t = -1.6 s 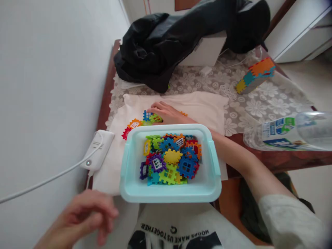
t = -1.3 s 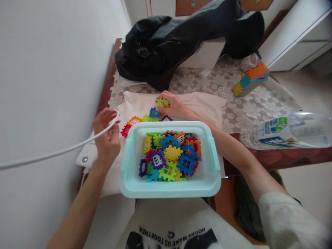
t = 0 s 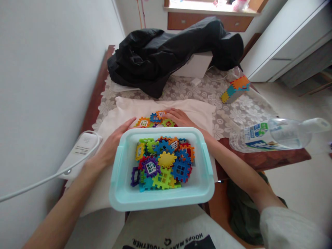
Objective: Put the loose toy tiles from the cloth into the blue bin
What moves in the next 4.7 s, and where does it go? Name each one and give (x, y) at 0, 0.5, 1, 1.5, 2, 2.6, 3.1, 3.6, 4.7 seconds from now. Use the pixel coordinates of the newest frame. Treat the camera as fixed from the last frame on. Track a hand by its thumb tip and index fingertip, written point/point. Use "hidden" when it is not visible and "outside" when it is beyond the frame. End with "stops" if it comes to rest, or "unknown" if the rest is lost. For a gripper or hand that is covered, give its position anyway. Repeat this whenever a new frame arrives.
lime green window tile: (168, 123) (169, 123) (173, 120) (176, 120) (179, 115) (186, 163) hidden hidden hidden
red window tile: hidden hidden hidden hidden (177, 124) (177, 124) (178, 120) hidden (192, 123)
red window tile: hidden (147, 120) (151, 120) (154, 123) stops
right hand: (168, 130)/(161, 118) (167, 129)/(163, 115) (168, 126)/(166, 116) (170, 126)/(169, 116) (177, 121)/(174, 112) (172, 125)/(170, 111) (170, 126)/(169, 116) (169, 129)/(164, 118) (198, 123)/(182, 125)

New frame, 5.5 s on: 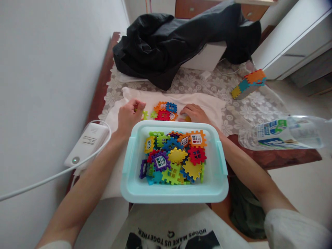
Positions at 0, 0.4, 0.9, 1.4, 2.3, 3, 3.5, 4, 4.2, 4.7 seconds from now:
red and lime tile pair: hidden (125, 105) (156, 143) stops
orange and yellow tile pair: (186, 118) (187, 117) (186, 117) (218, 111) (188, 155) stops
orange, blue and purple tile bunch: (168, 109) (168, 109) (168, 109) (168, 109) (171, 107) (174, 112) stops
left hand: (147, 100)/(142, 110) (101, 76)/(117, 98) (140, 125)/(147, 127) (156, 111)/(157, 107) (158, 120)/(160, 113) (156, 123)/(160, 111) (154, 122)/(160, 111) stops
right hand: (179, 120)/(180, 117) (181, 117)/(185, 118) (181, 115)/(186, 120) (218, 91)/(215, 107) (167, 111)/(165, 102) (164, 117)/(167, 111) (164, 119)/(163, 110) stops

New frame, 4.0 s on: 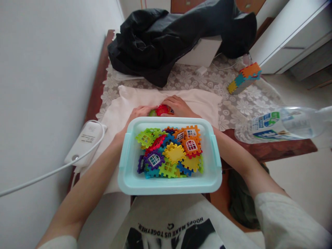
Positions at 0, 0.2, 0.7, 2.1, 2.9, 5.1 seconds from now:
red window tile: (163, 110) (162, 110) (161, 109) (165, 110) (174, 127) (154, 168)
lime green window tile: (153, 113) (152, 113) (152, 113) (154, 113) hidden (171, 150)
left hand: (152, 120)/(156, 108) (151, 119)/(156, 109) (150, 119)/(156, 108) (153, 119)/(156, 108) (155, 114)/(157, 116) (156, 122)/(157, 119)
right hand: (160, 114)/(160, 108) (159, 114)/(160, 108) (158, 114)/(159, 109) (161, 116)/(161, 108) (175, 120)/(159, 112) (169, 122)/(167, 121)

